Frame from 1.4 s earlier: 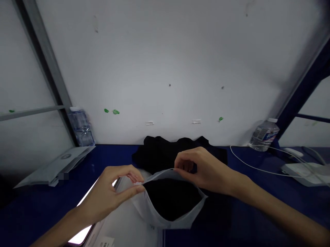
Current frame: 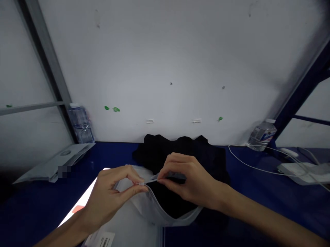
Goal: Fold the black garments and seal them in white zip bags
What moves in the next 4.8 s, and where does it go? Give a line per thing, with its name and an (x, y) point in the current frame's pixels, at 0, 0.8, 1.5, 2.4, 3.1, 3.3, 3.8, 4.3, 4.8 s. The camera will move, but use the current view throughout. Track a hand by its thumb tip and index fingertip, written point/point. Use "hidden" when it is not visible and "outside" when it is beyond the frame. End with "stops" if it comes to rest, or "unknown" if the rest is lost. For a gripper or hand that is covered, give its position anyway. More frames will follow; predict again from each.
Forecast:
left hand: (148, 186)/(142, 188) (147, 187)/(142, 189) (146, 180)/(139, 185) (144, 176)/(139, 181) (145, 175)/(139, 180) (144, 176)/(138, 181) (145, 176)/(139, 179) (143, 177)/(134, 178) (142, 174)/(139, 178)
right hand: (160, 181)/(159, 182) (160, 178)/(159, 179) (172, 169)/(170, 172) (192, 172)/(191, 179) (192, 178)/(195, 184) (191, 176)/(194, 183) (185, 171)/(186, 177) stops

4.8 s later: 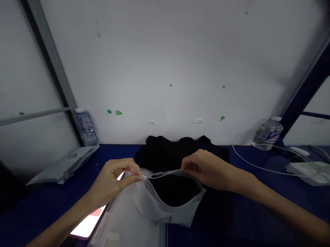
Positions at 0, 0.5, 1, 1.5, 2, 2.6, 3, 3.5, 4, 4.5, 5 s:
white zip bag with black garment inside: (171, 204) (170, 204) (168, 204) (167, 204) (164, 206) (164, 207) (167, 204) (163, 204) (163, 208) (164, 215) (162, 214)
left hand: (142, 175)/(139, 179) (143, 171)/(147, 175) (145, 175)/(141, 178) (145, 173)/(148, 173) (145, 182)/(143, 186) (145, 186)/(142, 193) (142, 178)/(138, 185) (147, 190)/(147, 183) (153, 207)/(152, 200) (152, 206)/(148, 209) (156, 201)/(154, 196)
right hand: (186, 170)/(185, 177) (186, 171)/(185, 179) (185, 171)/(183, 177) (184, 170)/(182, 177) (168, 186)/(161, 175) (165, 191)/(166, 192) (175, 188)/(177, 189) (176, 198)/(176, 184) (175, 201)/(179, 186) (177, 202)/(187, 205) (172, 201)/(170, 199)

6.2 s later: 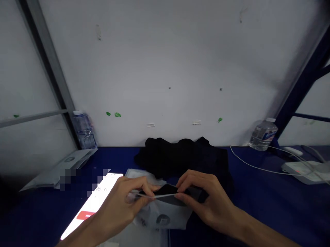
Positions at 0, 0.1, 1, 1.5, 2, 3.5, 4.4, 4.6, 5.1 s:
white zip bag with black garment inside: (162, 209) (162, 208) (162, 208) (162, 208) (162, 209) (163, 206) (174, 199) (172, 200) (176, 205)
left hand: (154, 194)/(151, 203) (154, 193)/(150, 202) (152, 194)/(149, 199) (148, 193)/(148, 202) (147, 192)/(147, 200) (147, 188)/(147, 197) (167, 200)/(175, 185) (170, 198)/(174, 190) (175, 202)/(170, 205)
right hand: (177, 195)/(180, 197) (177, 193)/(180, 195) (181, 193)/(179, 194) (182, 189)/(181, 194) (184, 199)/(187, 201) (182, 192)/(181, 193) (182, 193)/(185, 178) (182, 195)/(186, 186) (183, 194)/(185, 191)

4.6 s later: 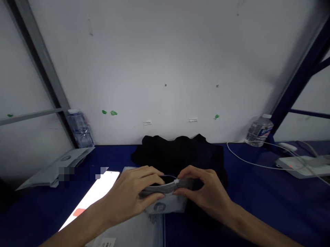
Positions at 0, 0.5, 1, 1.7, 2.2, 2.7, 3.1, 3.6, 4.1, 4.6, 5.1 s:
white zip bag with black garment inside: (164, 196) (168, 201) (166, 201) (164, 202) (163, 203) (163, 202) (163, 204) (164, 202) (165, 200) (165, 199) (166, 197)
left hand: (163, 195)/(167, 187) (168, 198)/(162, 201) (163, 199)/(158, 191) (160, 194)/(148, 195) (160, 196)/(147, 197) (159, 195)/(147, 197) (158, 197)/(147, 198) (158, 196)/(146, 197) (157, 193)/(146, 195) (157, 191)/(155, 181) (158, 191)/(153, 182)
right hand: (175, 191)/(179, 183) (176, 190)/(178, 187) (176, 189)/(179, 189) (176, 191)/(176, 192) (178, 192)/(176, 193) (182, 187)/(178, 192) (177, 192)/(173, 191) (179, 187)/(179, 191) (189, 184)/(191, 188) (184, 186)/(188, 186) (195, 161)/(213, 179)

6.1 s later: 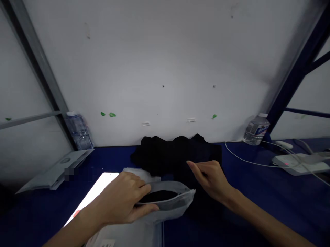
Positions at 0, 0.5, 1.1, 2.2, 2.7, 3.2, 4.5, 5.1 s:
white zip bag with black garment inside: (163, 202) (153, 186) (133, 187) (126, 181) (135, 156) stops
black garment: (159, 154) (159, 154) (159, 154) (169, 162) (173, 160) (173, 162) (171, 162) (171, 178)
flat white zip bag with barcode label: (130, 233) (130, 233) (130, 233) (130, 233) (130, 233) (130, 233) (127, 208) (127, 209)
left hand: (156, 204)/(141, 200) (144, 172)/(133, 189) (136, 168)/(117, 188) (132, 161)/(118, 180) (132, 140)/(124, 156) (142, 167)/(133, 169) (138, 213)/(119, 198) (140, 207)/(122, 203)
right hand: (188, 164)/(206, 181) (190, 157)/(210, 172) (183, 159)/(197, 169) (186, 186)/(193, 184) (198, 162)/(204, 163) (188, 174)/(201, 176) (192, 153)/(192, 153) (179, 191)/(183, 179)

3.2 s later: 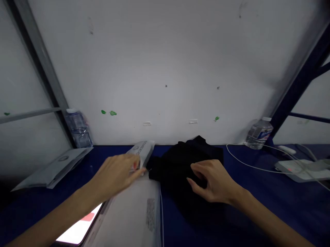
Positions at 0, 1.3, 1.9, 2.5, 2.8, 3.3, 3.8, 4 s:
black garment: (175, 165) (172, 165) (173, 181) (175, 183) (179, 151) (168, 154) stops
dark navy garment: (202, 202) (202, 202) (202, 202) (202, 202) (202, 202) (202, 202) (195, 184) (197, 188)
left hand: (143, 169)/(133, 170) (138, 217)/(118, 201) (139, 210)/(121, 206) (144, 192)/(119, 201) (143, 186)/(120, 198) (147, 187)/(121, 200) (143, 185)/(120, 199) (143, 186)/(119, 199)
right hand: (190, 178)/(204, 181) (196, 156)/(195, 156) (180, 195)/(185, 183) (186, 172)/(187, 173) (201, 149)/(197, 143) (199, 160)/(201, 152) (222, 143)/(218, 139) (205, 157)/(206, 159)

